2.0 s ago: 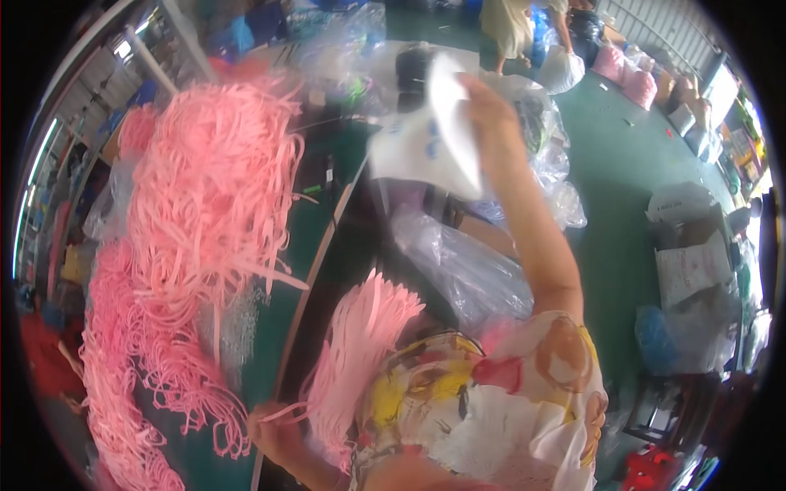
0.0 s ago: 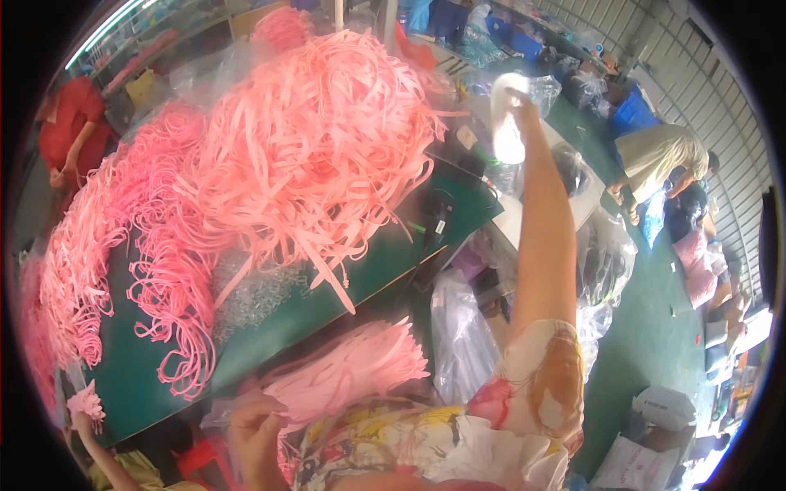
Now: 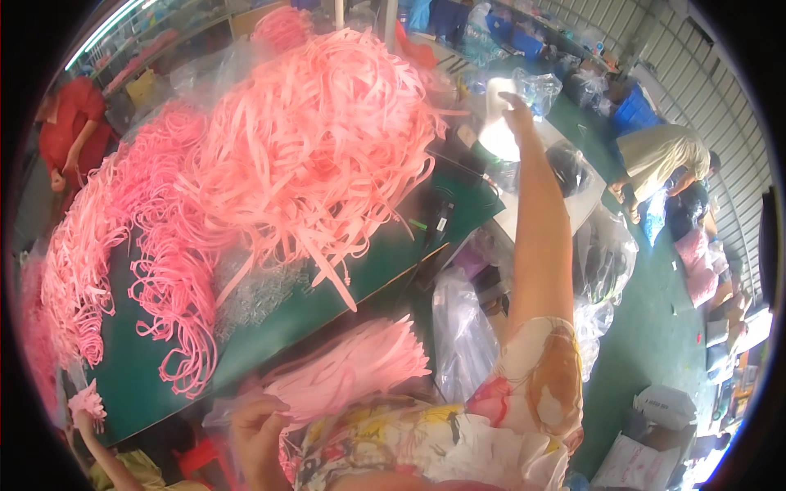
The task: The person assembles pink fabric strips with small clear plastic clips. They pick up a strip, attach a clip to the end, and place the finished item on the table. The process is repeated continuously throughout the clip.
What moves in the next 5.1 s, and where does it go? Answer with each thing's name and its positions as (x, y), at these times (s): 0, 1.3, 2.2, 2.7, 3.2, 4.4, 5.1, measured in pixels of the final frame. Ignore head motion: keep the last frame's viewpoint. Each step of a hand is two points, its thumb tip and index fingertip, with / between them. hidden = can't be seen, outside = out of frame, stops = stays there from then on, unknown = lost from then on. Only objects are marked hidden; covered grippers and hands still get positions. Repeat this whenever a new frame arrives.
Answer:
white cap: (499, 120) (453, 153) stops
pink goggle-shaped frame: hidden (267, 423) (280, 387) (275, 403) (278, 411) (308, 412) (295, 434)
pink fabric strap: hidden hidden hidden hidden (389, 357) (312, 398) (299, 416)
left hand: (282, 419)/(285, 410) (256, 418)/(271, 415) (272, 393)/(285, 382) (252, 395)/(265, 384) (256, 406)/(267, 395) (297, 416)/(304, 404) (284, 429)/(293, 430)
right hand: (506, 112)/(499, 93) (306, 306)/(301, 299) (318, 278)/(313, 272) (387, 333)/(383, 328) (389, 357)/(381, 350) (343, 397)/(336, 398) (300, 410)/(308, 414)

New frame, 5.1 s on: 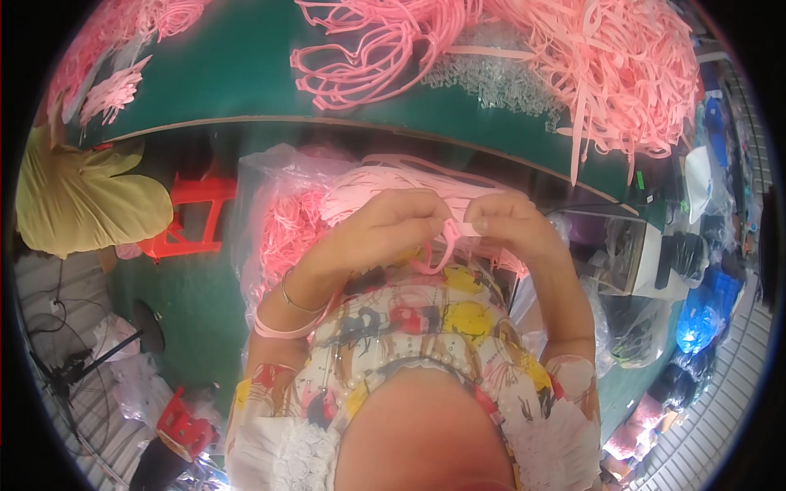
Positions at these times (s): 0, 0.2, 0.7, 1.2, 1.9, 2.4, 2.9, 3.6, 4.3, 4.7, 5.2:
pink goggle-shaped frame: (442, 245) (443, 245) (447, 247) (439, 227) (379, 252) (382, 256) hidden hidden hidden hidden hidden
pink fabric strap: (467, 230) (466, 231) (455, 230) (455, 215) (428, 210) (435, 222) (439, 236) (453, 248) (452, 245) (453, 230) (438, 234)
small clear plastic clip: hidden hidden hidden hidden hidden hidden hidden hidden (492, 119) (457, 175) (435, 223)
left hand: (434, 230)/(442, 239) (434, 233)/(442, 240) (437, 233)/(444, 238) (433, 209)/(435, 208) (401, 215)/(403, 221) (397, 234)/(394, 241) (413, 249)/(412, 252) (430, 260)/(431, 257) (428, 256)/(429, 256) (426, 242)/(424, 248) (421, 239)/(420, 245)
right hand: (473, 224)/(473, 234) (471, 227)/(471, 235) (467, 227)/(461, 239) (469, 234)/(476, 223) (452, 209)/(449, 206) (475, 214)/(463, 196) (466, 228)/(457, 215) (494, 127)/(497, 116) (495, 126)/(497, 107) (462, 184)/(457, 167) (447, 225)/(434, 208)

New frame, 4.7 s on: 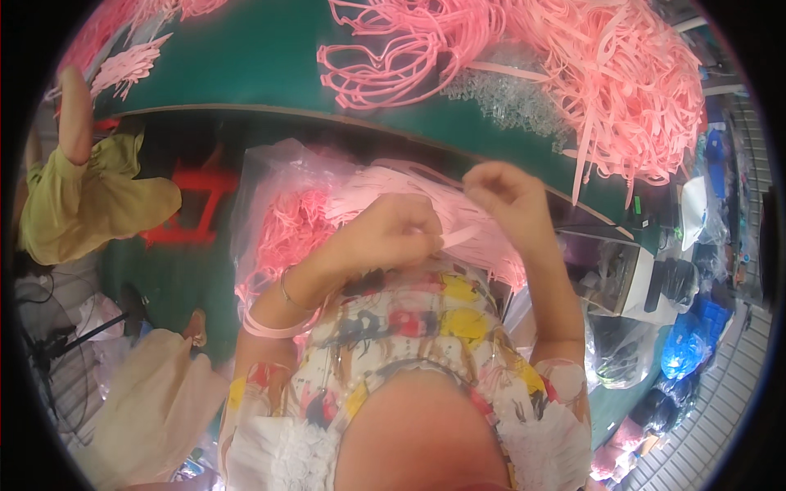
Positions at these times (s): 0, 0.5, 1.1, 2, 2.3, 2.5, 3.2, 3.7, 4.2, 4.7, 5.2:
pink goggle-shaped frame: hidden hidden hidden hidden hidden hidden hidden (410, 255) (446, 211) (488, 158) (537, 185)
pink fabric strap: (459, 237) (444, 240) (445, 243) (438, 232) (432, 211) (426, 220) (432, 223) (439, 220) (440, 206) (455, 197) (389, 179)
small clear plastic clip: (467, 184) (442, 229) (441, 233) (439, 230) (435, 206) (435, 210) (432, 221) (432, 223) hidden hidden hidden
left hand: (432, 247)/(429, 252) (428, 243)/(426, 249) (426, 240)/(423, 250) (431, 236)/(440, 214) (430, 217)/(434, 202) (435, 222)/(433, 212) (419, 233)/(418, 223) (424, 225)/(425, 241) (430, 196)/(430, 184) (387, 160)/(409, 163) (365, 161)/(383, 150)
right hand: (472, 194)/(467, 177) (454, 232)/(443, 214) (456, 235)/(445, 228) (453, 226)/(449, 226) (442, 210)/(445, 202) (444, 219)/(445, 211) (445, 219)/(442, 230) (444, 228)/(441, 223) (443, 214)/(435, 213) (593, 213)/(564, 200) (587, 233)/(575, 233)

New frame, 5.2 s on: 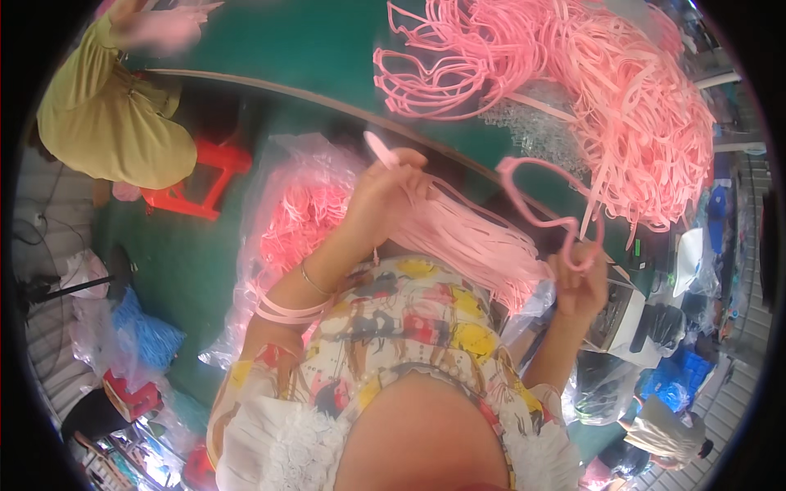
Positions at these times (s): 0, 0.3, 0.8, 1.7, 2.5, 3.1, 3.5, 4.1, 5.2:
pink goggle-shaped frame: (555, 215) (469, 220) (511, 225) (492, 235) (473, 233) (519, 247) hidden hidden hidden
pink fabric strap: (424, 187) (424, 174) (474, 197) (471, 211) (453, 214) (503, 234) (511, 235) (510, 239) (494, 231)
left hand: (404, 165)/(421, 159) (441, 167)/(461, 188) (462, 184)/(474, 207) (465, 206)/(468, 201) (431, 196)/(428, 208) (484, 229)/(467, 237) (496, 229)/(489, 238) (490, 235)/(475, 238) (479, 226)/(486, 212)
right hand: (594, 264)/(582, 263) (503, 259)/(516, 215) (495, 266)/(528, 194) (470, 255)/(495, 193) (472, 255)/(484, 223) (509, 262)/(515, 236) (526, 242)/(520, 245) (526, 248)/(522, 250) (508, 247)/(507, 245)

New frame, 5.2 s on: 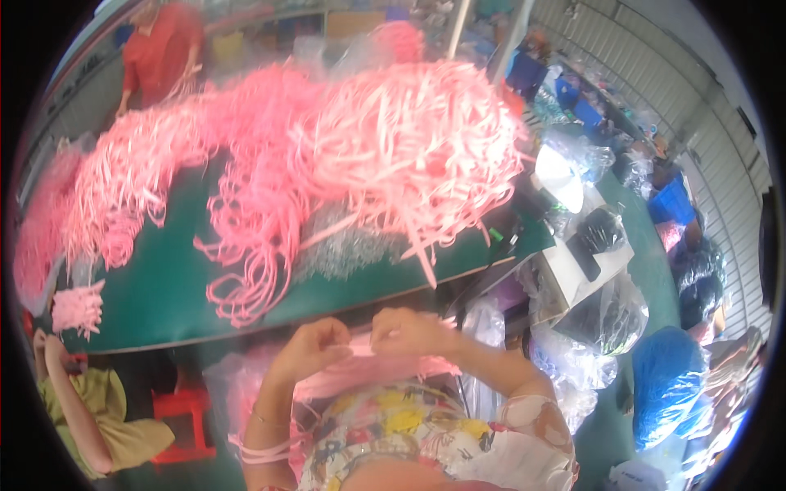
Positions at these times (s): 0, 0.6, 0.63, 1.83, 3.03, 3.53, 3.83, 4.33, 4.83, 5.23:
pink fabric strap: (361, 347) hidden hidden (361, 349) (345, 357) (342, 353) (345, 360) (353, 372) (353, 381) (353, 359)
left hand: (349, 353)/(348, 339) (318, 275)/(318, 268) (319, 273)/(319, 267) (358, 259)/(360, 248) (344, 339)/(344, 331) (346, 337)/(351, 331) (362, 348)/(365, 342) (349, 361)/(352, 351) (345, 377)/(347, 366) (344, 364)/(348, 356)
right hand: (379, 349)/(378, 348) (356, 354)/(353, 350) (357, 354)/(353, 349) (377, 342)/(386, 343) (369, 361)/(363, 357) (364, 356)/(362, 352) (382, 357)/(384, 353) (371, 357)/(374, 354) (365, 362)/(367, 360) (364, 355)/(363, 356)

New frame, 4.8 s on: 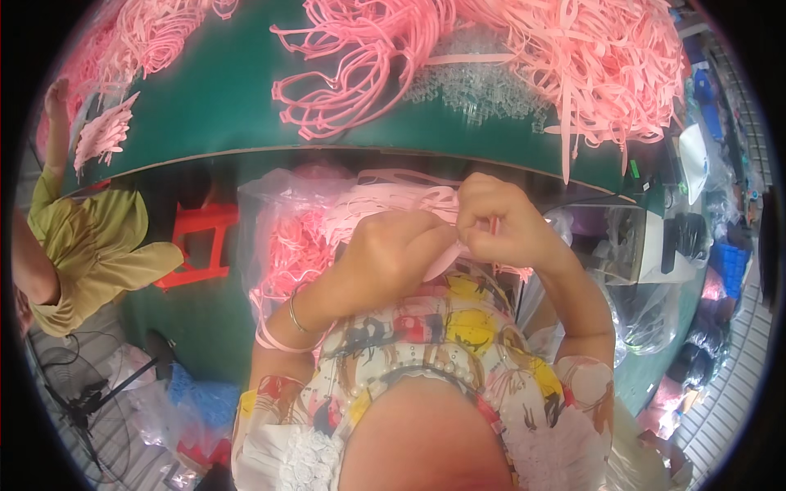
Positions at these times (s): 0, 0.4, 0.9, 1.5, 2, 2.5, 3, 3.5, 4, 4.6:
pink goggle-shaped frame: (442, 201) (453, 201) (463, 212) (476, 226) (480, 214) (451, 186) (462, 234) (337, 157) (259, 285) (279, 312)
pink fabric strap: (445, 259) (454, 228) (463, 250) (459, 228) (454, 220) (432, 233) (464, 226) (374, 211) (259, 296) (296, 327)
small clear plastic clip: (457, 233) (455, 223) (464, 244) (450, 228) (457, 219) (443, 255) (468, 228) hidden hidden hidden
left hand: (434, 248)/(446, 237) (442, 232)/(447, 221) (454, 252)/(455, 264) (440, 232)/(449, 238) (447, 225)/(445, 218) (437, 240)/(441, 253) (440, 228)/(449, 214) (355, 191)/(372, 170) (472, 243)/(487, 226) (450, 240)/(465, 219)
right hand: (469, 239)/(473, 237) (470, 228)/(468, 230) (474, 240)/(474, 238) (453, 242)/(457, 218) (462, 232)/(461, 214) (458, 258)/(455, 248) (469, 226)/(468, 219) (384, 265)/(383, 255) (286, 297)/(289, 285) (364, 59)/(359, 53)

